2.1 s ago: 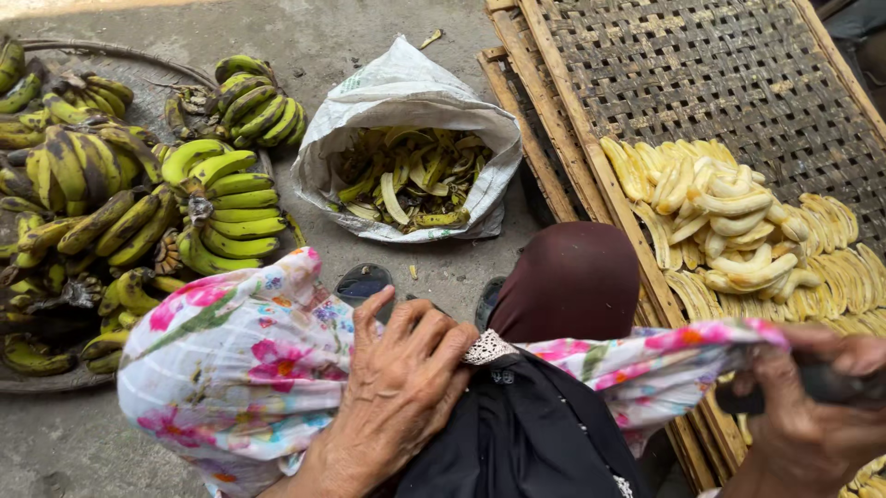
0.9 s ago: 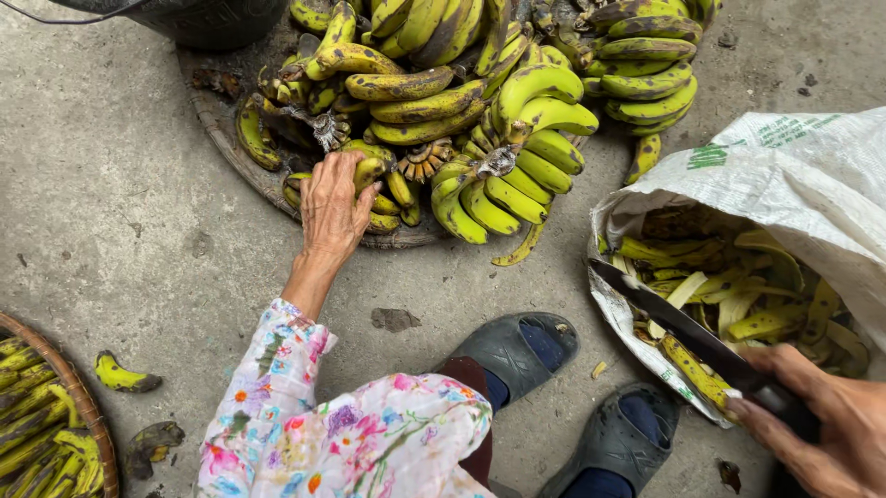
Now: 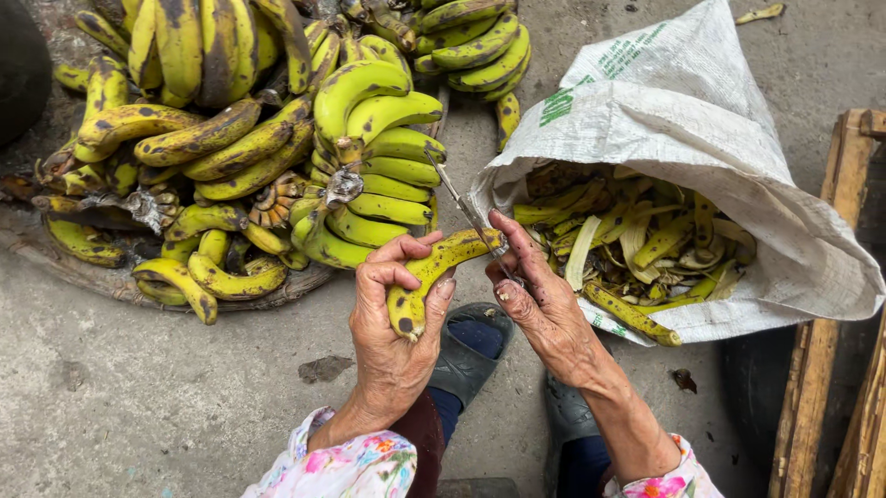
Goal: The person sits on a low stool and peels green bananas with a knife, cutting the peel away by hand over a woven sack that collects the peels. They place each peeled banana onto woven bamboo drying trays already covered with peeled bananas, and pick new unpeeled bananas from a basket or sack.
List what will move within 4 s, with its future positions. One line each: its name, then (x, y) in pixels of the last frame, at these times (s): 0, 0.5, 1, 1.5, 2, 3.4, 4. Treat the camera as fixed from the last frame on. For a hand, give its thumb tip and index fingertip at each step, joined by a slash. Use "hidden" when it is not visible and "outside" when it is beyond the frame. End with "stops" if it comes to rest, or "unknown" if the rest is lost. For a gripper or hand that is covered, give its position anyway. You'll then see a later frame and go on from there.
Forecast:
black-handled knife: (478, 225) (481, 232) (588, 211) (579, 195) (588, 215) (589, 211) (704, 212)
small curved spotted banana: (432, 266) (484, 289) (482, 238) (528, 240) (535, 264) (514, 249) (498, 269)
left hand: (448, 284)/(414, 281) (511, 341)/(481, 276) (482, 244)/(484, 220) (534, 257)/(529, 204) (549, 288)/(551, 240) (546, 277)/(534, 198) (509, 276)/(521, 220)
right hand: (498, 291)/(499, 219) (520, 282)/(533, 246) (604, 261)/(588, 248) (555, 264)/(556, 241) (552, 259)/(553, 247) (544, 278)/(542, 271) (626, 238)/(638, 231)

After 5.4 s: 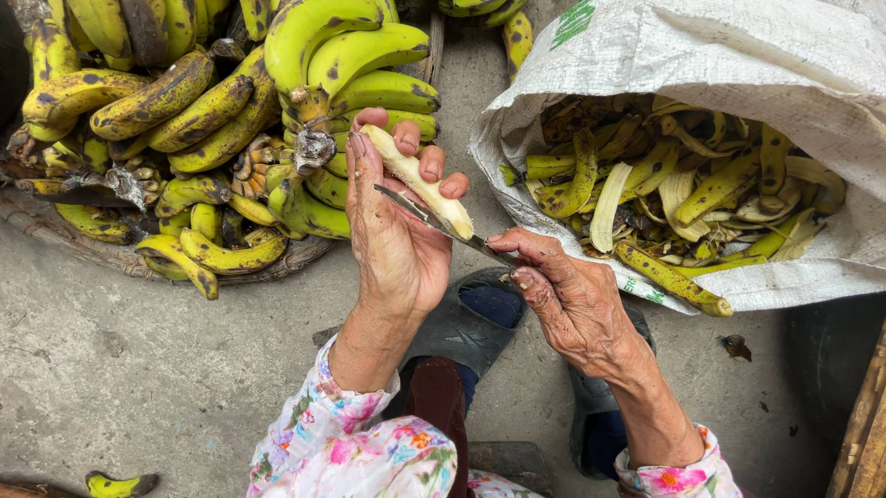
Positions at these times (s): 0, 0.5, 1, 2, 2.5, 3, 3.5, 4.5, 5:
black-handled knife: (450, 230) (432, 222) (433, 214) (513, 169) hidden hidden hidden (433, 167) (464, 187)
small curved spotted banana: (418, 180) (431, 205) (462, 218) (473, 246) outside hidden hidden hidden hidden
bunch of green bananas: (353, 111) (353, 111) (353, 111) (353, 111) (353, 111) (353, 111) (327, 126) (333, 130) (336, 121)
dark-blotched yellow banana: (152, 97) (152, 97) (152, 97) (152, 97) (152, 97) (152, 97) (152, 97) (152, 97) (191, 62)
left hand: (359, 146)/(376, 119) (371, 164)/(398, 144) (405, 164)/(432, 156) (488, 216)/(488, 167) (597, 339)/(611, 225) (288, 233)/(246, 197) (301, 212)/(257, 172) (373, 242)/(321, 197) (199, 144)/(168, 54)
right hand: (517, 272)/(501, 241) (498, 267)/(492, 240) (500, 264)/(503, 239) (536, 255)/(582, 212) (816, 397)/(819, 341) (756, 315)/(767, 275) (592, 262)/(577, 216) (394, 266)/(400, 239) (433, 261)/(445, 230)

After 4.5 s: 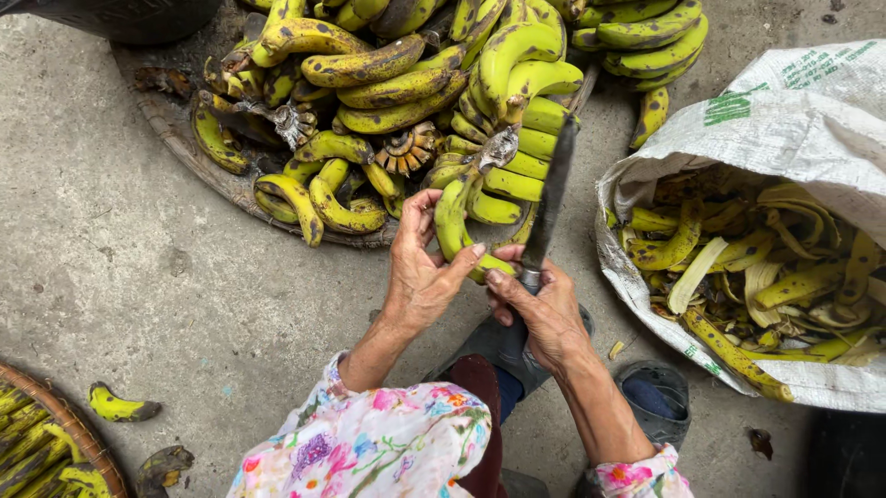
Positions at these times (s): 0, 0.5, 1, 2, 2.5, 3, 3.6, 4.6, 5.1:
black-handled knife: (551, 201) (567, 226) (588, 235) outside outside (785, 323) (800, 338) outside (770, 272)
straight yellow-green banana: hidden hidden hidden (322, 81) (336, 109) (715, 317) (757, 360) (703, 232) (724, 288)
brown-speckled yellow banana: hidden (331, 41) (388, 47) (724, 309) stops
dark-blotched yellow banana: (363, 64) (395, 54) (308, 40) (693, 249) stops
left hand: (479, 249)/(447, 196) (359, 119)/(388, 43) (366, 95)/(302, 1) (403, 98)/(369, 59) (350, 143)/(340, 123) (695, 338)/(691, 296) (731, 379)/(750, 330) (728, 234)/(729, 210) (733, 304)/(731, 279)
right hand: (490, 276)/(494, 254) (518, 282)/(534, 258) (546, 281)/(549, 267) (878, 445)/(874, 431) (883, 417)/(840, 372) (800, 425)/(783, 345) (825, 437)/(796, 347) outside/(837, 329) (727, 339)/(740, 298)

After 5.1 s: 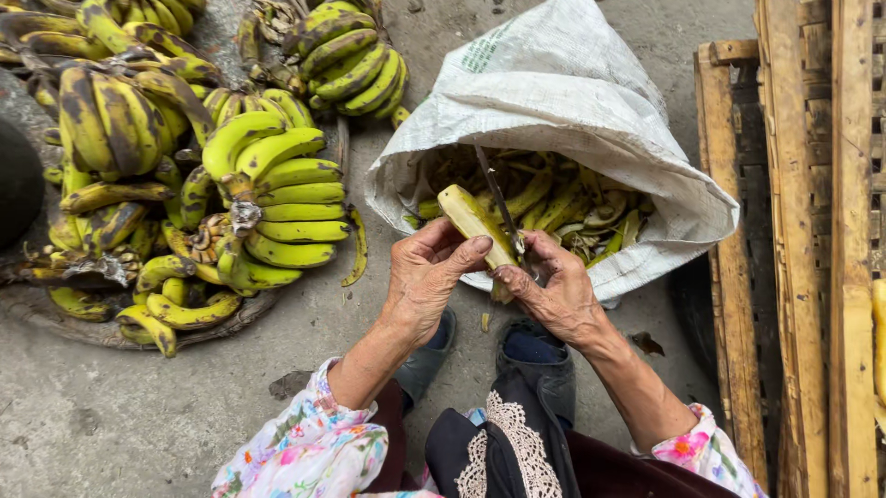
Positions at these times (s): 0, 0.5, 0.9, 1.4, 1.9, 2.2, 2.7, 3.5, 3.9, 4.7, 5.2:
black-handled knife: (501, 205) (513, 230) (587, 193) (566, 194) (459, 293) (453, 299) (441, 299) (441, 283) (481, 270) (567, 242) outside
straight yellow-green banana: (478, 232) (477, 270) (471, 268) (396, 222) (406, 230) (409, 234) (433, 256) (471, 297) (465, 310) (492, 306) (783, 428)
left hand: (483, 242)/(485, 223) (503, 278)/(494, 247) (484, 276)/(479, 227) (348, 182)/(381, 167) (348, 194)/(378, 176) (350, 195)/(381, 181) (385, 207)/(415, 202) (442, 234)/(462, 230) (443, 252)/(464, 247) (501, 264)/(512, 254) (556, 270)/(547, 223)
right hand: (496, 271)/(501, 234) (509, 281)/(518, 266) (543, 261)/(545, 249) (585, 253)/(584, 217) (511, 335)/(493, 308) (509, 340)/(491, 312) (500, 336)/(486, 308) (496, 326)/(497, 295) (485, 325)/(492, 291) (551, 311)/(594, 271) (773, 414)/(809, 372)

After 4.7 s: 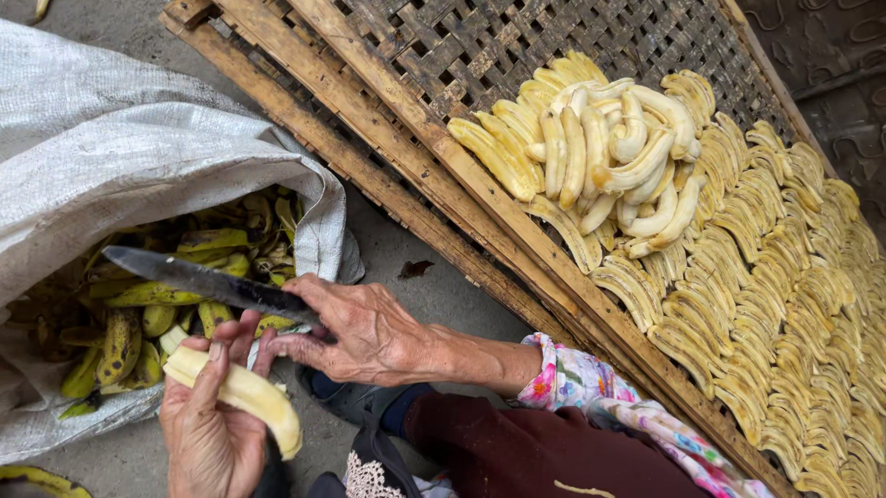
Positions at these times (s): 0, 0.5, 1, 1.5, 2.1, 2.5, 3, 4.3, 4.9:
black-handled knife: (221, 286) (506, 168) (605, 277) (333, 242) (341, 197) (282, 265) (281, 318) (330, 215) (290, 281)
straight yellow-green banana: (242, 390) (497, 259) hidden hidden hidden hidden hidden hidden hidden
brown-speckled yellow banana: (220, 318) (220, 318) (220, 318) (220, 318) (244, 316) (206, 309) (231, 356) (110, 375) (259, 341)
long spotted banana: (293, 306) (293, 306) (293, 306) (299, 306) (251, 255) stops
left hand: (206, 351)/(212, 328) (256, 307)/(198, 281) (178, 289)/(149, 261) (300, 330)/(324, 320) (267, 330)/(230, 295) (193, 378)/(209, 328) (242, 398)/(232, 346) (98, 379)/(81, 357) (275, 366)/(241, 331)
right hand: (274, 354)/(279, 282) (483, 257)/(479, 206) (491, 312)/(488, 263) (345, 301)/(351, 285) (334, 270)/(338, 231) (317, 296)/(286, 271) (298, 329)/(264, 290) (320, 288)/(298, 252) (278, 312)/(275, 308)

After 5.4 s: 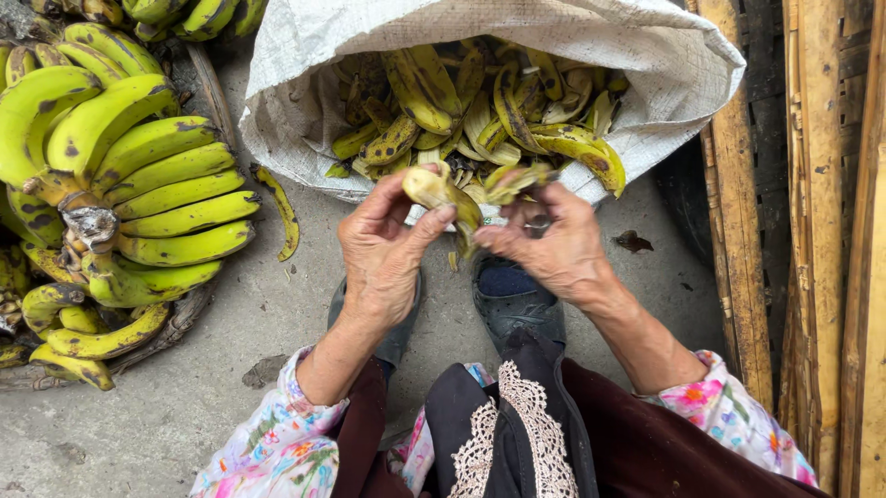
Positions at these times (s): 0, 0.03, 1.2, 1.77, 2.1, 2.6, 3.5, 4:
black-handled knife: (533, 208) (506, 146) (529, 148) (582, 116) (665, 107) (572, 200) (415, 237) (417, 244)
brown-speckled yellow banana: (443, 198) (448, 198) (441, 214) (457, 221) (446, 223) (362, 159) (395, 187) (418, 215)
left hand: (446, 211)/(427, 165) (451, 215)/(432, 169) (456, 220)/(446, 169) (465, 234)/(451, 159) (457, 224)/(460, 159) (319, 111)/(341, 82) (352, 134)/(365, 105) (375, 132)/(395, 133)
right hand: (485, 228)/(499, 189) (479, 232)/(493, 192) (490, 237)/(496, 213) (519, 222)/(519, 194) (555, 209)/(569, 177) (566, 226)/(551, 162) (482, 280)/(470, 245) (482, 286)/(476, 251)

